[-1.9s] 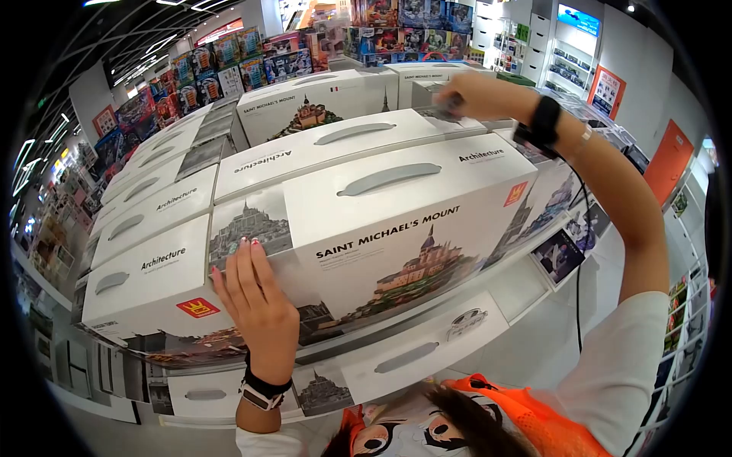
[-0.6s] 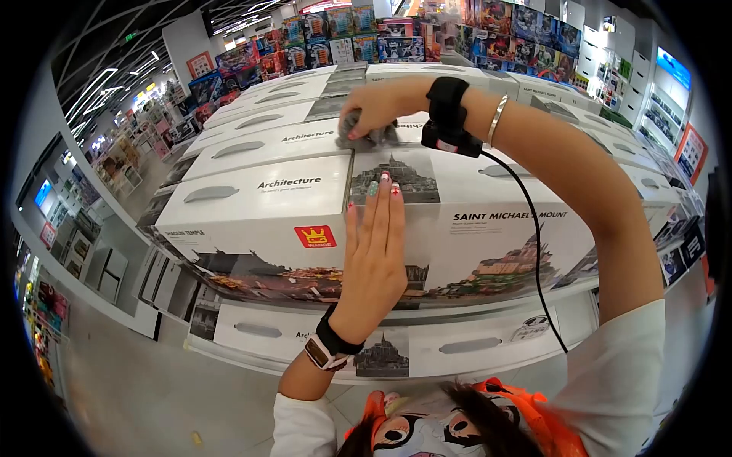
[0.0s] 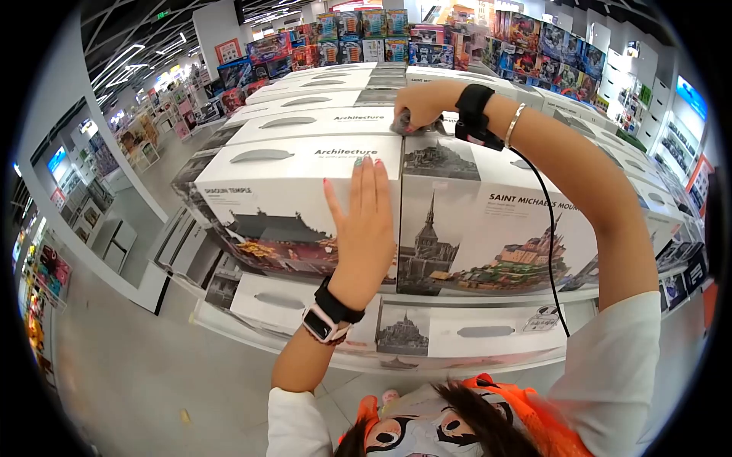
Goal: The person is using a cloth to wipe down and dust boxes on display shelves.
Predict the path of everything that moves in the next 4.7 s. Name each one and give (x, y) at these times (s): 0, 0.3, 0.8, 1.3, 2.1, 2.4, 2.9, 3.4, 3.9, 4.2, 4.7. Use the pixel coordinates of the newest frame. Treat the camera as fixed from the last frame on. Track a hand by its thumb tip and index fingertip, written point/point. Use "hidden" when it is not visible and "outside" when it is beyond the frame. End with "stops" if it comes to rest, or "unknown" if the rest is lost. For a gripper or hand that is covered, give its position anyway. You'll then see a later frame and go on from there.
gray cleaning cloth: (407, 122) (409, 129) (378, 145) (245, 169) (151, 343) (128, 308) (136, 269) (142, 239) (178, 169) (207, 161) (230, 122)
left hand: (373, 212)/(379, 161) (375, 214)/(378, 163) (342, 291)/(317, 231) (228, 392)/(200, 367) (158, 368)/(154, 363) (137, 323)/(135, 320) (144, 274)/(146, 266) (153, 235)/(158, 229) (175, 190)/(181, 185) (197, 171)/(203, 167) (226, 138)/(231, 136)
right hand: (408, 132)/(401, 120) (410, 125)/(414, 124) (381, 149)/(389, 150) (241, 171)/(247, 162) (152, 345)/(148, 333) (129, 311)/(128, 301) (134, 270)/(138, 263) (141, 237)/(147, 235) (180, 169)/(179, 164) (208, 160)/(208, 158) (230, 119)/(233, 119)

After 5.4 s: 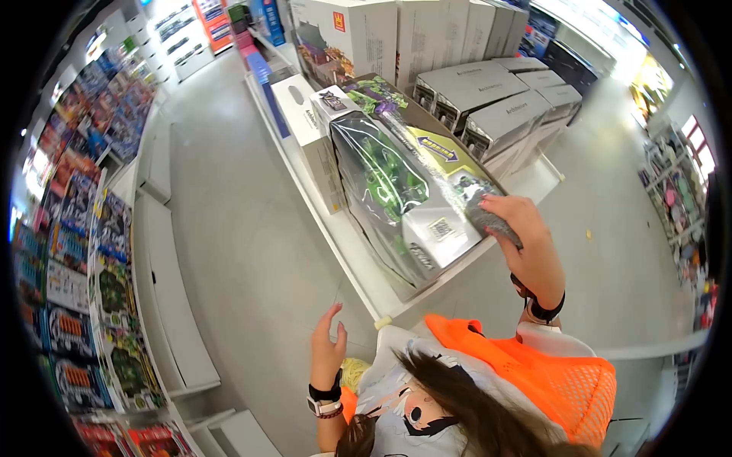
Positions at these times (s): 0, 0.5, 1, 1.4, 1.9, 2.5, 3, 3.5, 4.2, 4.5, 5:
gray cleaning cloth: (492, 217) (386, 191) (337, 101) (392, 161) (329, 115) (296, 117) (297, 121) (303, 120) (296, 76) (328, 120) (329, 102)
left hand: (338, 322)/(336, 304) (244, 287)/(249, 273) (275, 187)/(283, 158) (311, 130)/(326, 100) (293, 129)/(303, 93) (267, 107)/(277, 86) (271, 96)/(282, 77) (270, 96)/(281, 77) (271, 97)/(281, 81) (267, 90)/(275, 72) (269, 89)/(276, 72)
right hand: (499, 230)/(490, 204) (386, 196)/(384, 167) (330, 110)/(332, 99) (387, 173)/(396, 152) (333, 108)/(344, 95) (294, 125)/(301, 109) (294, 135)/(293, 116) (297, 132)/(298, 112) (289, 84)/(297, 75) (325, 120)/(337, 114) (320, 107)/(333, 102)

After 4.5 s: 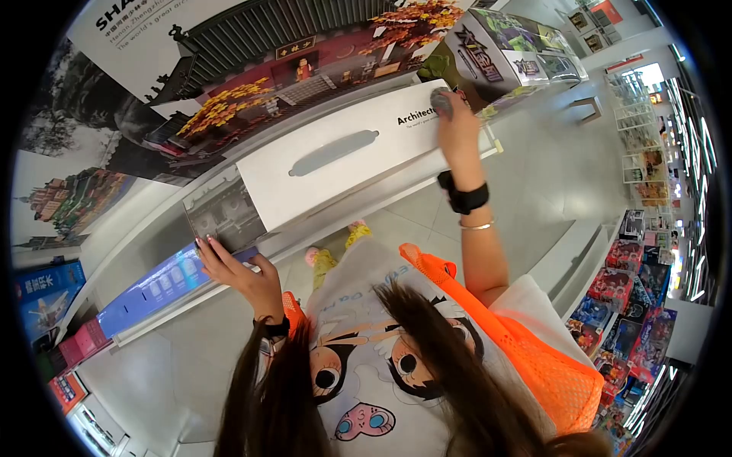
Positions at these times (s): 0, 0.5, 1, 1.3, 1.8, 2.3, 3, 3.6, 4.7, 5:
gray cleaning cloth: (441, 104) (392, 97) (390, 102) (391, 102) (450, 104) (345, 175) (361, 164) (211, 263) (290, 171) hidden
left hand: (248, 257)/(210, 235) (245, 252)/(216, 228) (246, 252)/(217, 231) (246, 253)/(216, 229) (244, 252)/(214, 229) (248, 251)/(215, 230) (242, 273)/(201, 257) (240, 277)/(198, 259) (229, 280)/(207, 243) (88, 299)/(40, 229)
right hand: (445, 107)/(439, 88) (401, 111)/(390, 91) (417, 116)/(400, 89) (374, 131)/(360, 106) (463, 127)/(461, 104) (356, 202)/(348, 172) (377, 184)/(361, 153) (220, 261)/(197, 248) (301, 174)/(292, 153) unknown

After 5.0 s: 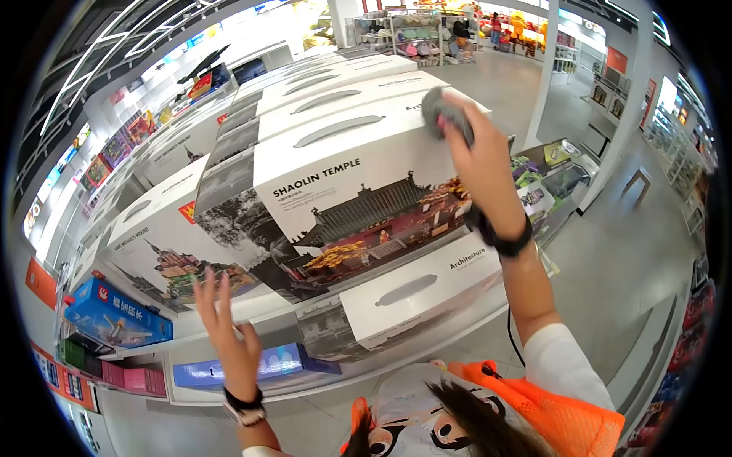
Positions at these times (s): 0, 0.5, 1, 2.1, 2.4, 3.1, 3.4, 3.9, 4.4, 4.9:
gray cleaning cloth: (445, 115) (323, 150) (450, 113) (441, 122) (437, 98) (289, 137) (430, 93) (295, 134) (429, 96) (349, 123)
left hand: (233, 325)/(227, 274) (233, 234)/(219, 185) (232, 234)/(218, 187) (229, 232)/(220, 189) (229, 230)/(220, 190) (229, 227)/(219, 190) stops
right hand: (448, 117)/(447, 90) (327, 177)/(327, 142) (455, 116)/(457, 114) (446, 113)/(454, 108) (435, 91)/(444, 92) (297, 139)/(301, 136) (437, 93)/(429, 92) (310, 133)/(306, 130) (429, 98)/(434, 103) (355, 130)/(355, 125)

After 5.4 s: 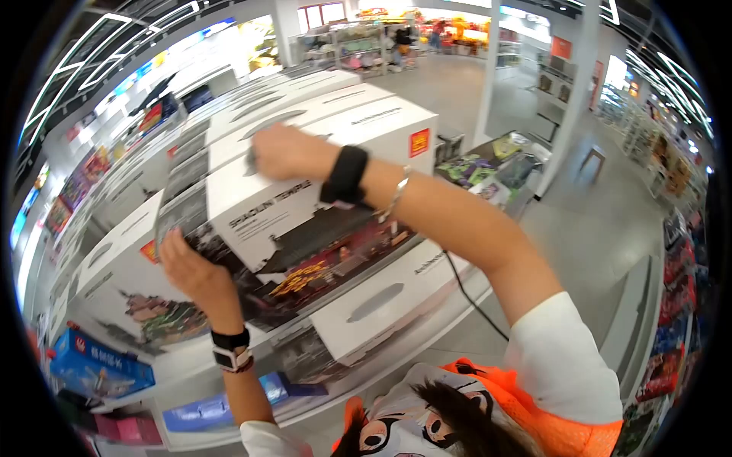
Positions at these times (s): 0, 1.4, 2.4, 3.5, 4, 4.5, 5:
gray cleaning cloth: (254, 160) (353, 94) (244, 145) (252, 131) (350, 100) (370, 88) (361, 96)
left hand: (194, 260)/(177, 226) (167, 219)/(164, 199) (168, 209)/(168, 195) (172, 212)/(165, 193) (170, 209)/(164, 189) (169, 211)/(165, 187) (168, 214)/(165, 193)
right hand: (258, 161)/(266, 159) (352, 88)/(358, 85) (249, 145)/(245, 144) (263, 127)/(251, 129) (337, 94)/(337, 96) (364, 85)/(368, 88) (359, 92)/(360, 92)

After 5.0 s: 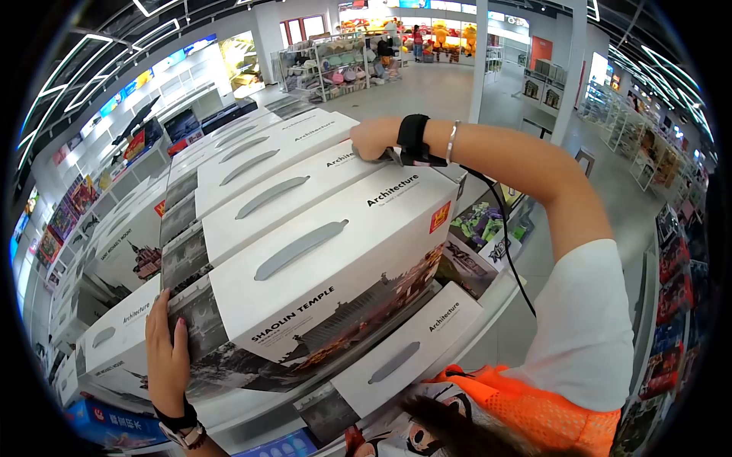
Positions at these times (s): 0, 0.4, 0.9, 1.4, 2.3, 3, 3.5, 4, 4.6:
gray cleaning cloth: (368, 154) (298, 180) (362, 161) (250, 240) hidden (282, 331) (376, 115) (266, 160) (270, 181)
left hand: (176, 322)/(165, 293) (177, 321)/(164, 289) (175, 322)/(153, 283) (177, 318)/(145, 286) (156, 309)/(135, 278) (159, 305)/(147, 276) (134, 302)/(131, 281) (145, 247)/(161, 217) (161, 246)/(164, 232)
right hand: (367, 150)/(367, 148) (306, 175)/(292, 180) (358, 153)/(353, 151) (244, 236)/(241, 228) (173, 309)/(182, 298) (311, 326)/(270, 330) (387, 104)/(365, 104) (276, 162)/(261, 158) (279, 176)/(254, 180)

